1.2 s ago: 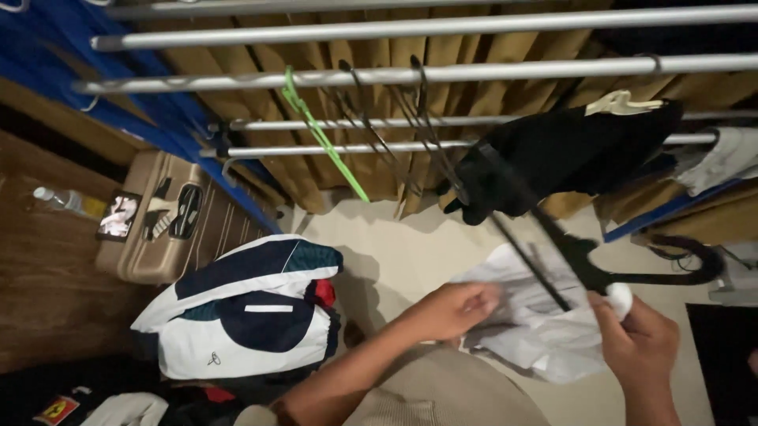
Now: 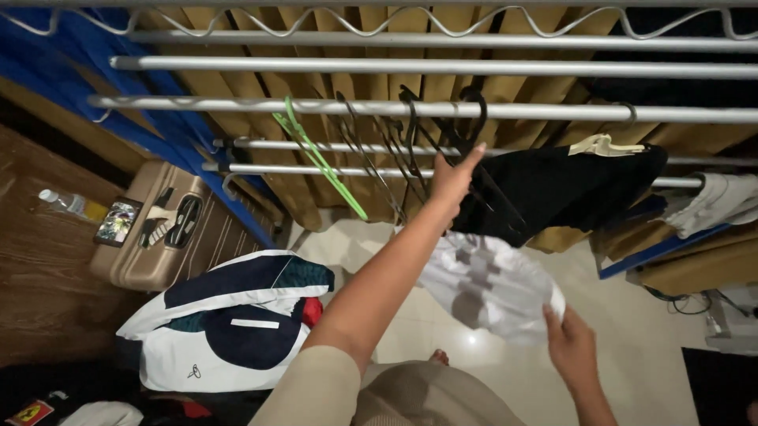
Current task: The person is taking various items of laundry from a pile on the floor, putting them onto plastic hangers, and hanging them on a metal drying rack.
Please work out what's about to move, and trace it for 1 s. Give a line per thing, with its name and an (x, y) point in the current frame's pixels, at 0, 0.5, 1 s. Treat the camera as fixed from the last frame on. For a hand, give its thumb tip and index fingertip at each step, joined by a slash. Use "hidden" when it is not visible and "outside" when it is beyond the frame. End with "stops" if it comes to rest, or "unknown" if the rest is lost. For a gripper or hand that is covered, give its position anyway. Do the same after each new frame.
white garment: (488, 288) (484, 360) (423, 349)
left hand: (480, 146)/(440, 150) (476, 155)/(442, 162) (419, 380)/(438, 324)
right hand: (547, 306)/(545, 305) (495, 342)/(518, 358) (434, 357)/(430, 346)

